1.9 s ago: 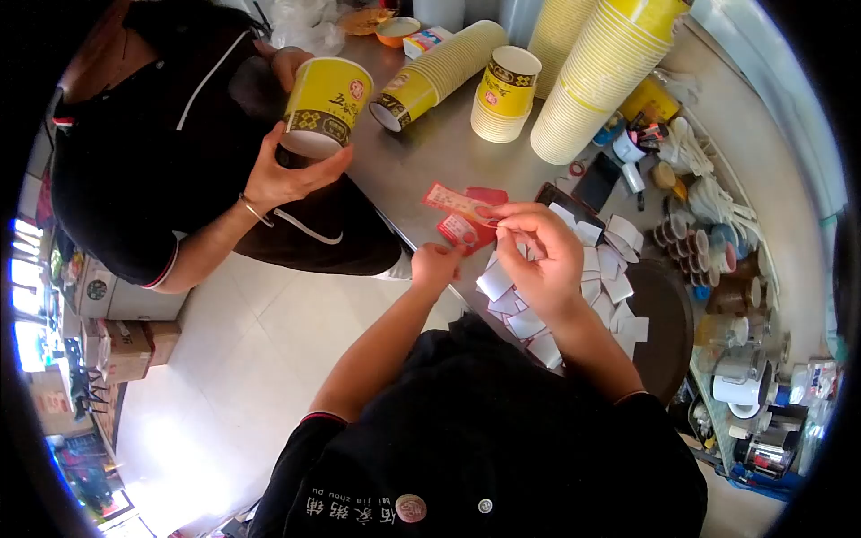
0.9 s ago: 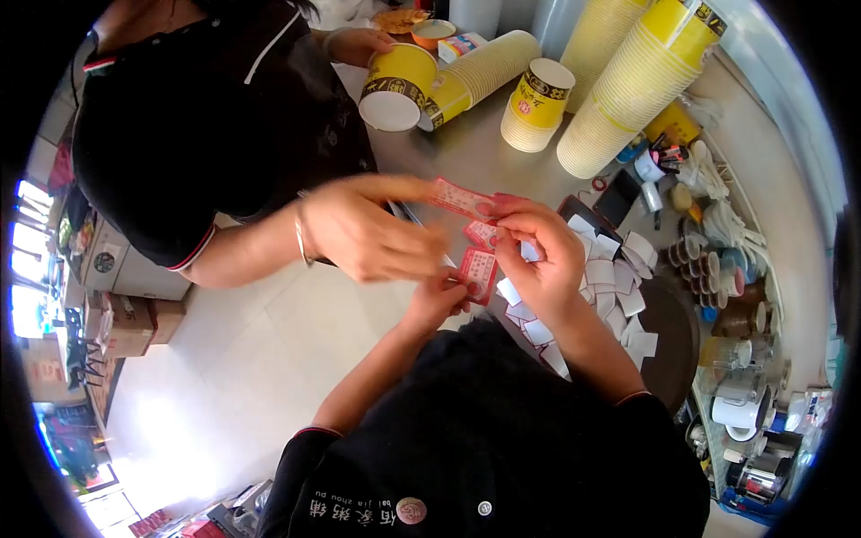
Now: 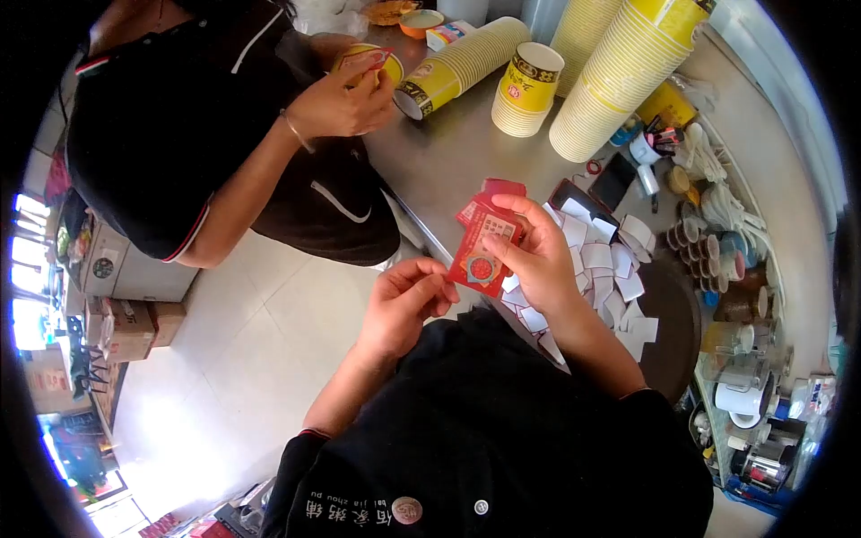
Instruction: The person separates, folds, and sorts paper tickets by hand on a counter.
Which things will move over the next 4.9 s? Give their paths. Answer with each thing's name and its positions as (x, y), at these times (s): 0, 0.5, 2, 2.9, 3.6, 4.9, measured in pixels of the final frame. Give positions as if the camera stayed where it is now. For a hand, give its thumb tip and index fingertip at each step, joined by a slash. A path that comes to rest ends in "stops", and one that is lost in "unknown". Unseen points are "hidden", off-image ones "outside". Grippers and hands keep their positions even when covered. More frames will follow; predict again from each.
red sticker ticket: (486, 250) (481, 260) (594, 217) (544, 199) (474, 209) (342, 53)
red sticker ticket: hidden hidden (481, 218) (471, 246) (469, 273) (433, 251)
left hand: (438, 276)/(447, 275) (441, 282)/(445, 283) (483, 237)/(477, 250) (469, 258)/(473, 263) (460, 280)/(460, 280) (420, 264)/(425, 266)
right hand: (489, 237)/(495, 201) (485, 246)/(495, 210) (613, 241)/(616, 237) (571, 226)/(577, 218) (511, 238)/(517, 229) (442, 237)/(456, 200)

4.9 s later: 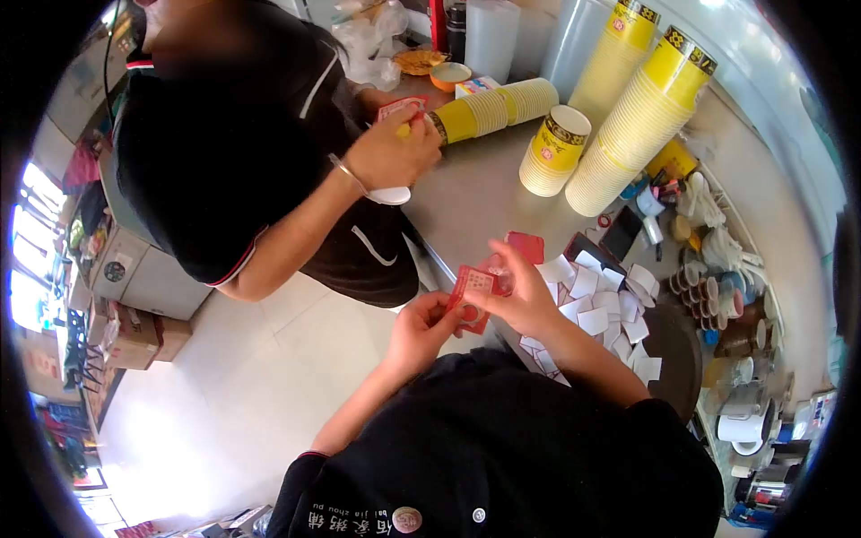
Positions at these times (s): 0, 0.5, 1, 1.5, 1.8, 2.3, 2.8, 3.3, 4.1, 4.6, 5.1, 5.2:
red sticker ticket: (472, 296) (498, 290) (468, 312) (505, 276) (564, 218) (536, 233) (533, 248) (479, 164) (479, 164) hidden hidden hidden
red sticker ticket: hidden hidden hidden hidden (501, 272) (501, 272) (494, 273) (485, 275) (533, 284) (518, 288) (510, 309) (511, 310)
white backing paper: hidden hidden hidden (486, 300) (542, 304) hidden hidden hidden hidden hidden hidden hidden
left hand: (460, 307)/(462, 308) (452, 310)/(460, 311) (450, 320)/(453, 322) (459, 315)/(459, 316) (517, 309)/(515, 313) (492, 283)/(487, 290) (502, 270)/(494, 285) (491, 279)/(484, 289) (502, 317)/(507, 318) stops
right hand: (480, 284)/(492, 252) (498, 284)/(501, 252) (481, 312)/(488, 284) (539, 281)/(540, 278) (593, 253)/(596, 243) (566, 260)/(566, 252) (555, 267)/(559, 257) (536, 272)/(546, 248) (539, 275)/(549, 239) (525, 285)/(542, 249) (520, 320)/(519, 309) (523, 318)/(521, 310)

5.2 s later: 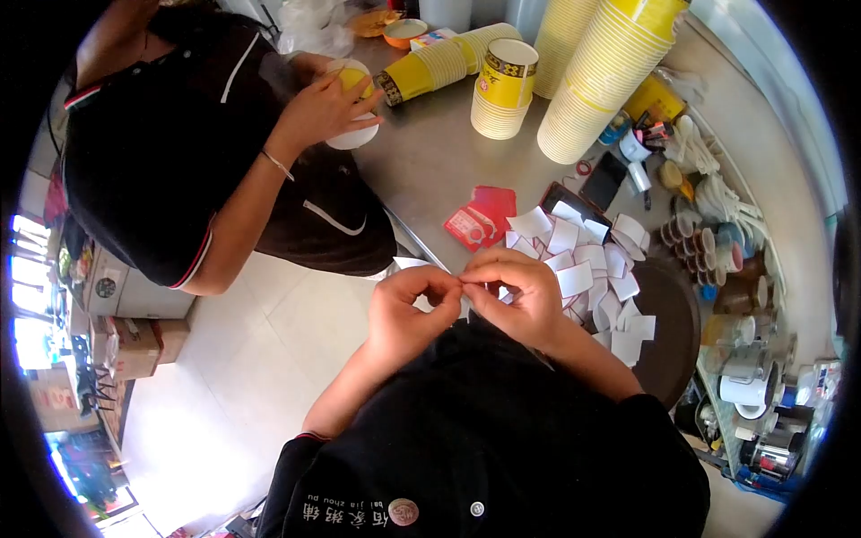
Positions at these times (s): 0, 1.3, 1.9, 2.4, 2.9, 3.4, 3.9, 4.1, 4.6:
red sticker ticket: (460, 280) (529, 199) (500, 182) (485, 193) (350, 75) stops
red sticker ticket: (467, 227) (452, 234) (449, 261) (457, 277) (455, 266) (483, 261) (470, 266) (456, 273) (517, 252)
left hand: (456, 295)/(454, 292) (462, 254)/(444, 218) (455, 285)/(430, 248) (463, 289)/(456, 280) (455, 294)/(426, 241) (439, 293)/(445, 285) (440, 295)/(444, 292) (446, 298)/(448, 297) (453, 287)/(453, 286)
right hand: (475, 288)/(472, 279) (561, 211)/(556, 202) (531, 215)/(527, 205) (519, 224)/(519, 215) (484, 266)/(504, 216) (491, 262)/(495, 226) (479, 268)/(484, 237) (468, 294)/(470, 279) (543, 253)/(545, 246)

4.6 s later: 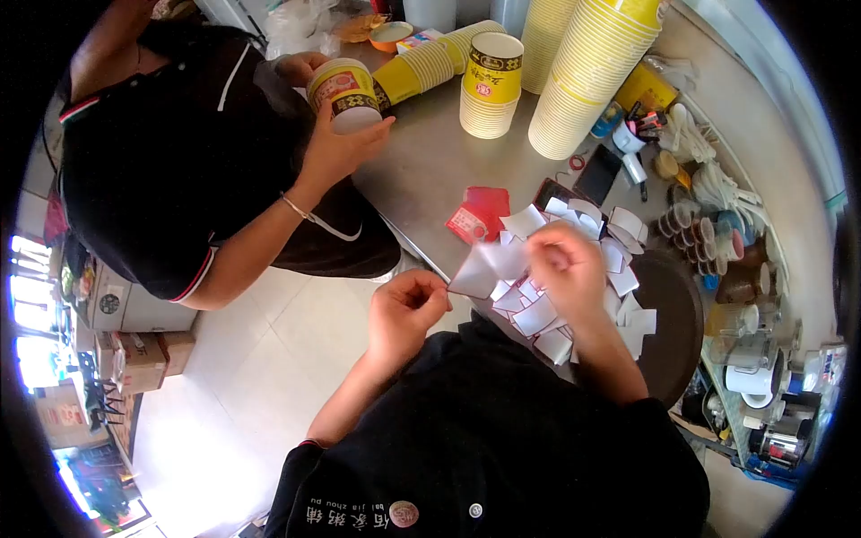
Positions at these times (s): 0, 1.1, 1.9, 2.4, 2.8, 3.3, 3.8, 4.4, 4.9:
red sticker ticket: (504, 256) (551, 182) (472, 185) (333, 84) (333, 84) (333, 84) (333, 84) hidden hidden
red sticker ticket: (467, 225) (456, 231) (459, 267) (441, 258) (465, 252) (457, 256) (429, 281) (447, 277) (564, 196)
white backing paper: (474, 273) (520, 241) hidden hidden hidden hidden hidden hidden hidden
left hand: (444, 292)/(444, 291) (464, 239)/(454, 252) (458, 271)/(459, 271) (435, 273)/(439, 270) (426, 288)/(432, 282) (417, 290)/(423, 286) (425, 289)/(426, 288) (442, 289)/(442, 289) (479, 249)/(475, 265)
right hand: (532, 255)/(534, 247) (582, 217)/(581, 209) (508, 222)/(513, 211) (469, 230)/(479, 193) (465, 244)/(466, 211) (458, 249)/(458, 212) (437, 295)/(439, 281) (473, 278)/(473, 274) (590, 221)/(591, 213)

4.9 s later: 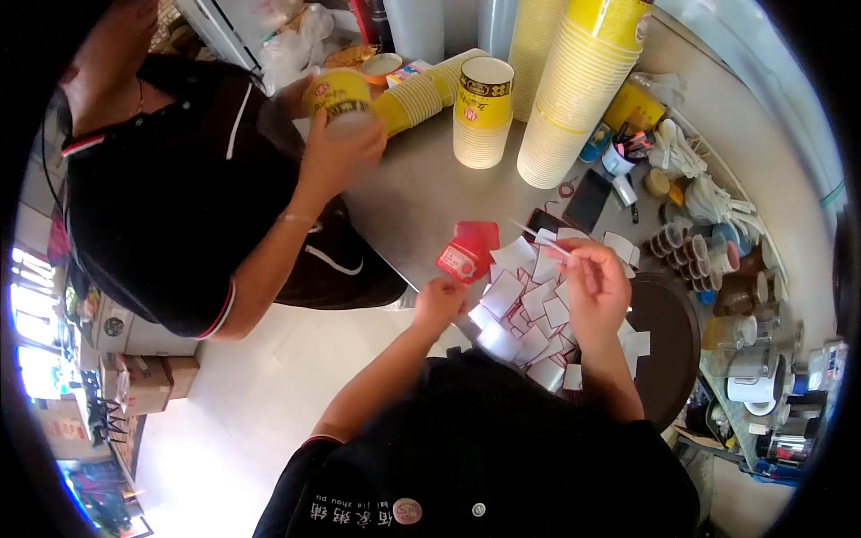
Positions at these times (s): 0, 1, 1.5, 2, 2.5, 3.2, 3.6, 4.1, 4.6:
red sticker ticket: (541, 238) (405, 249) (408, 261) hidden hidden (304, 130) (304, 130) hidden hidden
red sticker ticket: (457, 262) (455, 334) (468, 326) (486, 315) (455, 318) (431, 329) (421, 342) (431, 342) (571, 252)
white backing paper: hidden hidden hidden hidden hidden hidden (389, 320) (394, 318) (524, 303)
left hand: (470, 283)/(466, 299) (464, 340)/(465, 344) (505, 323)/(502, 323) (472, 330)/(479, 327) (422, 340)/(429, 339) (416, 339)/(423, 338) (419, 341)/(424, 338) (429, 346)/(430, 341) (488, 307)/(487, 304)
right hand: (569, 259)/(570, 251) (452, 271)/(447, 260) (443, 294)/(442, 284) (485, 301)/(488, 280) (458, 301)/(459, 290) (445, 325)/(446, 295) (438, 348)/(431, 336) (445, 346)/(442, 339) (601, 259)/(602, 252)

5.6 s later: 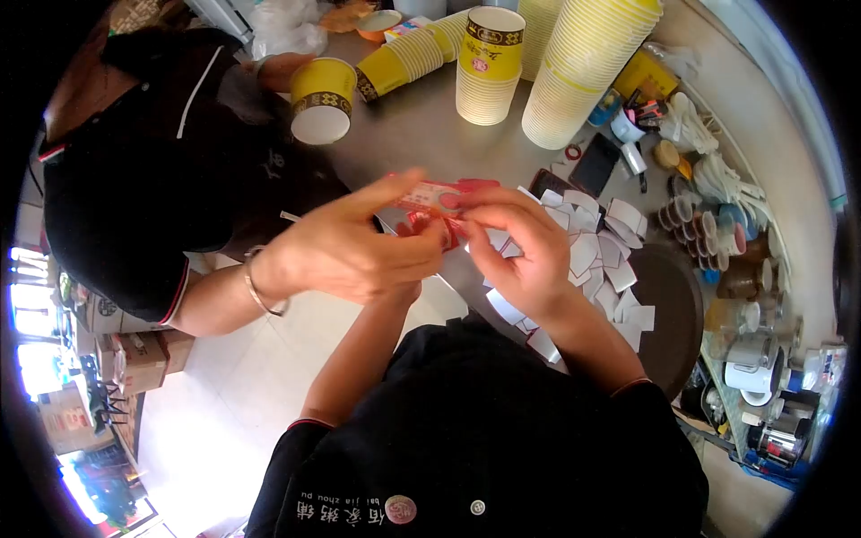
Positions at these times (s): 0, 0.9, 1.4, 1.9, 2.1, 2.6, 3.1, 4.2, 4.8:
red sticker ticket: (428, 196) (346, 124) (300, 87) hidden hidden hidden hidden hidden hidden
red sticker ticket: (433, 230) (459, 271) (451, 278) (425, 290) (419, 306) (601, 219) (560, 203) (451, 188) (348, 140)
red sticker ticket: hidden hidden hidden (456, 220) (456, 220) (456, 220) (460, 218) (417, 263) (422, 263)
white backing paper: hidden hidden hidden hidden (383, 278) (517, 257) (524, 257) hidden hidden
left hand: (425, 225)/(427, 226) (415, 296)/(427, 292) (410, 302)/(419, 300) (414, 308)/(417, 306) (422, 309)/(422, 303) (478, 286)/(477, 281) (453, 221)/(432, 222) (419, 271)/(409, 257) (421, 269)/(402, 237)
right hand: (474, 225)/(477, 212) (464, 257)/(462, 220) (459, 264)/(455, 226) (445, 302)/(442, 274) (434, 315)/(431, 300) (627, 219)/(626, 212) (593, 221)/(599, 214) (498, 217)/(495, 205) (468, 232)/(470, 202)

